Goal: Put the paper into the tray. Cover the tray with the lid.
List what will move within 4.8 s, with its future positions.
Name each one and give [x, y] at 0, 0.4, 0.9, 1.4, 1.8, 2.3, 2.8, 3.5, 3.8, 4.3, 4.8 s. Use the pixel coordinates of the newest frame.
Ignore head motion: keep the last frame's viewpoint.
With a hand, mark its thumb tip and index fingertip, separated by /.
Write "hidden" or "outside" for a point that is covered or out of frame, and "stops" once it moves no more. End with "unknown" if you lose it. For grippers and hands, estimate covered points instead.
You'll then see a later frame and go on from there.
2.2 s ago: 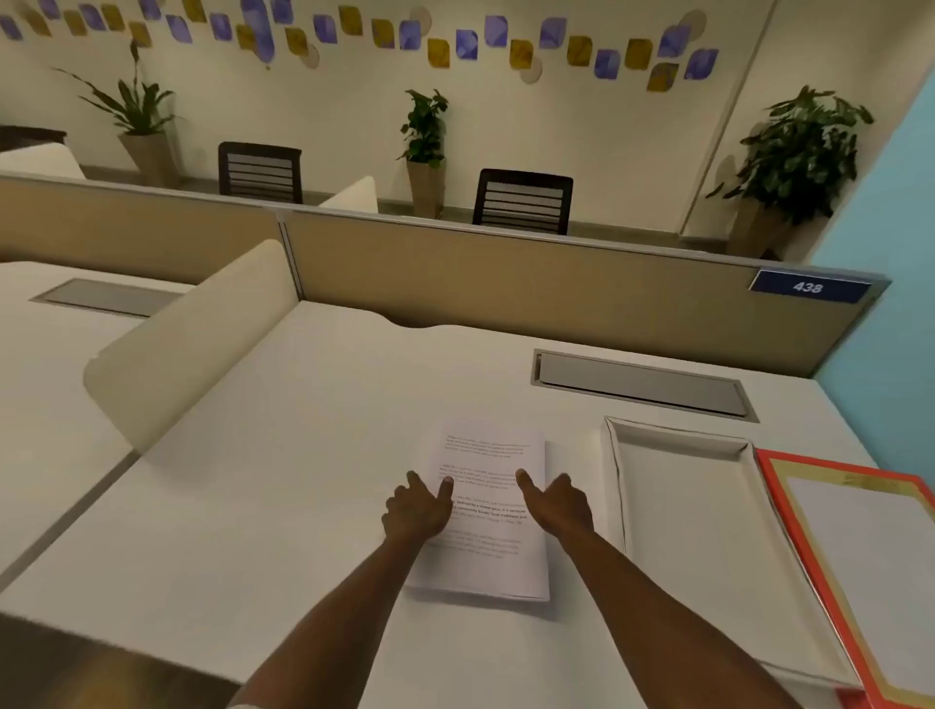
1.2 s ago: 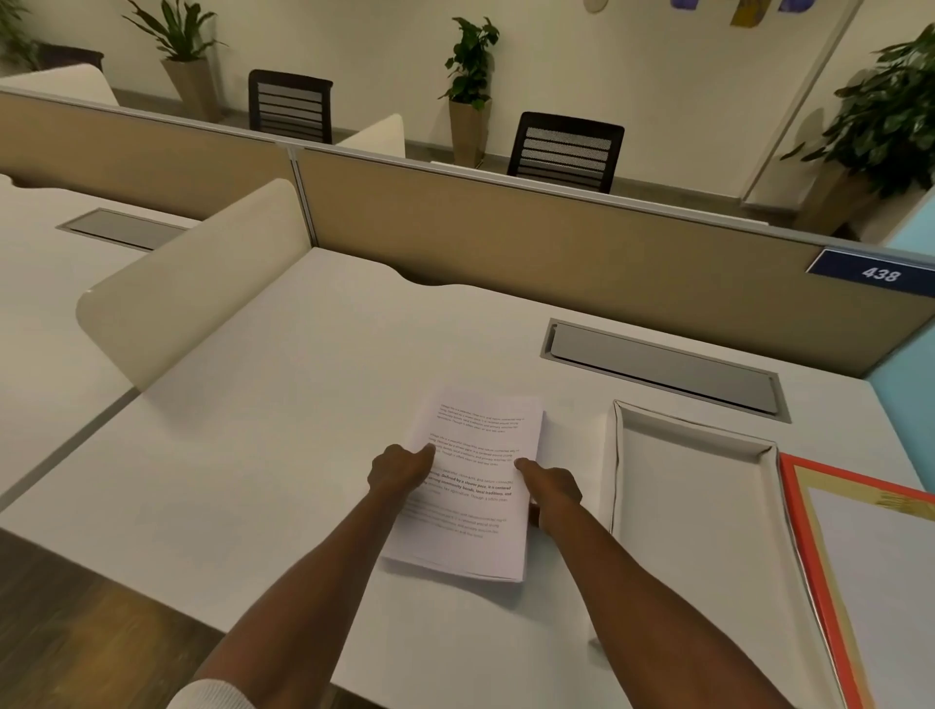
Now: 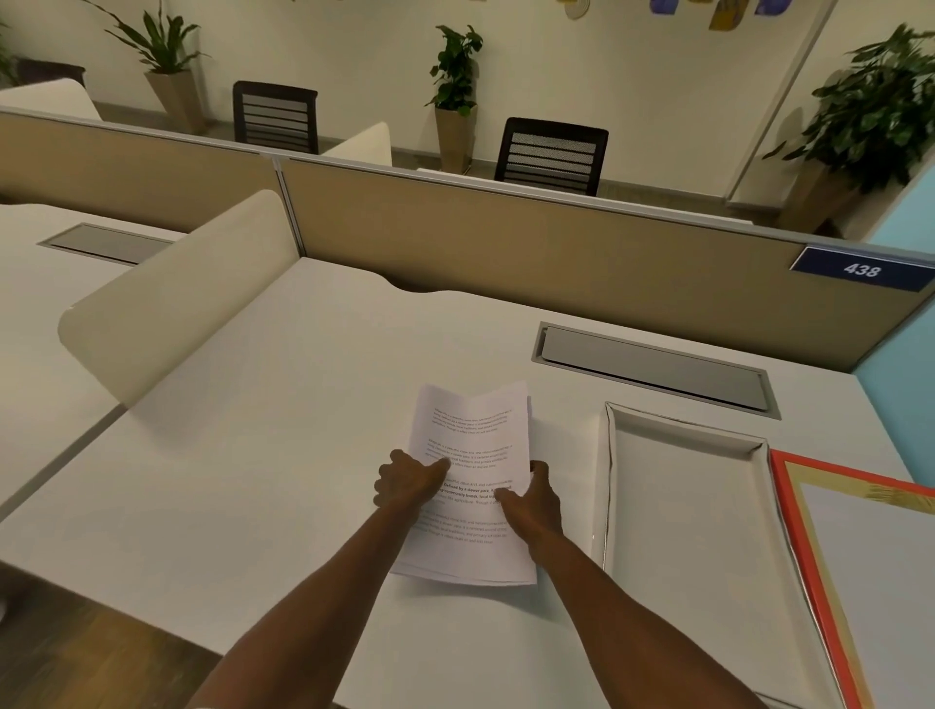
stack of printed paper: [470, 481] [473, 475] [499, 477] [677, 511] [697, 537] [709, 546] [694, 544] [702, 548] stops
red and gold box lid: [874, 588] [874, 588] [874, 588] [874, 588] [874, 588] [874, 588] [874, 588] [874, 588] [874, 588] [874, 588] [869, 612]
left hand: [449, 459]/[406, 465] [454, 463]/[412, 462] [471, 434]/[446, 460] [621, 467]/[595, 469] [654, 505]/[622, 493] [702, 536]/[667, 510] [678, 574]/[625, 509] [705, 571]/[653, 524] [712, 575]/[654, 521] [811, 577]/[745, 499] [912, 600]/[821, 530]
right hand: [497, 487]/[521, 470] [500, 497]/[508, 497] [535, 491]/[535, 471] [726, 520]/[713, 491] [746, 571]/[730, 552] [749, 570]/[738, 557] [737, 568]/[744, 561] [722, 571]/[774, 538] [725, 563]/[778, 536] [883, 584]/[923, 579] outside

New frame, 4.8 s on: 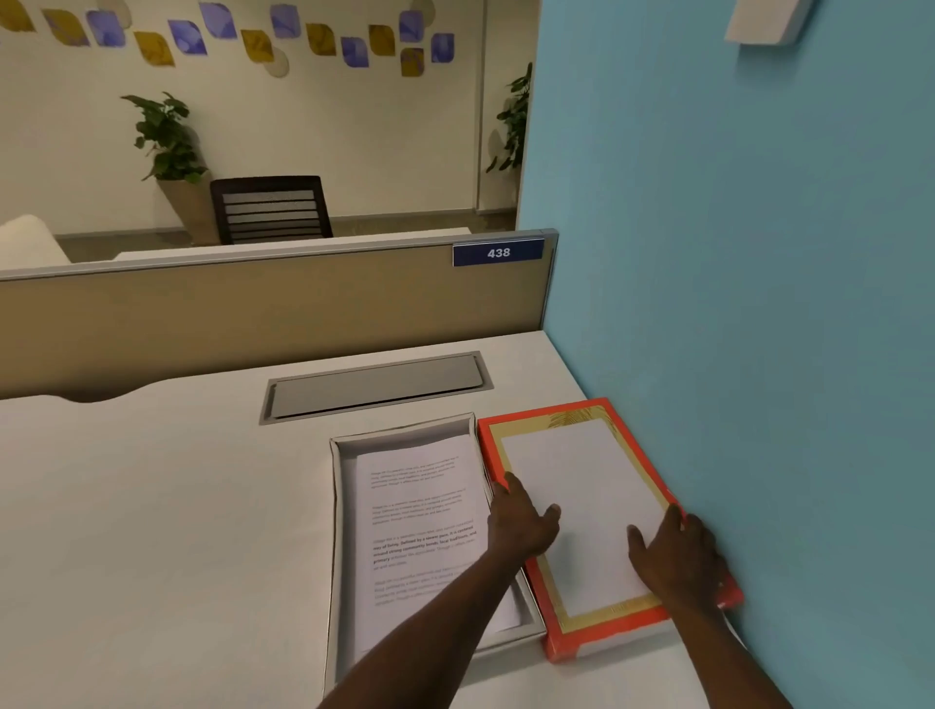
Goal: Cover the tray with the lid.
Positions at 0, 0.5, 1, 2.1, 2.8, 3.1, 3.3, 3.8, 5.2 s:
red and gold box lid: [596, 510] [595, 509] [599, 501] [434, 519] [431, 524] [431, 527] stops
left hand: [560, 502]/[507, 474] [539, 458]/[502, 464] [532, 458]/[499, 437] [343, 492]/[325, 478] [336, 504]/[329, 490] [336, 511]/[324, 495] [335, 516]/[316, 499] [343, 533]/[328, 513] [342, 537]/[322, 512]
right hand: [632, 532]/[677, 519] [623, 525]/[674, 518] [630, 516]/[674, 515] [502, 518]/[509, 503] [494, 522]/[500, 512] [491, 526]/[498, 514] [492, 533]/[508, 513] [490, 556]/[510, 511] [485, 538]/[503, 501]

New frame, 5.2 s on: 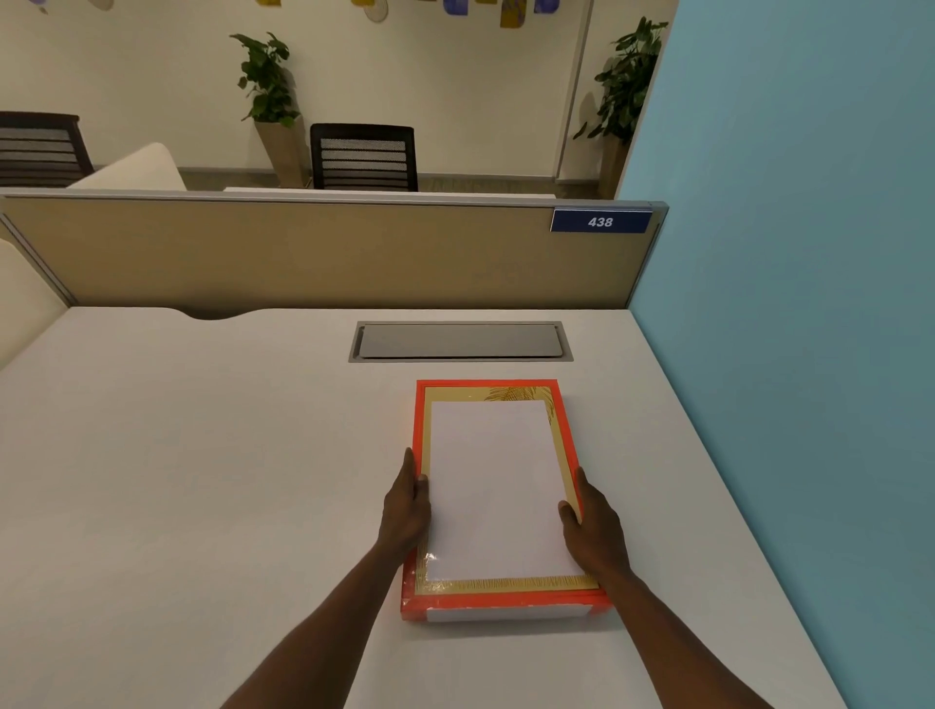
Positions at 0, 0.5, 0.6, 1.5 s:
left hand: [428, 474]/[409, 449] [419, 485]/[409, 466] [417, 485]/[406, 465] [459, 521]/[418, 475]
right hand: [561, 501]/[581, 470] [562, 499]/[584, 472] [562, 500]/[584, 472] [543, 520]/[571, 482]

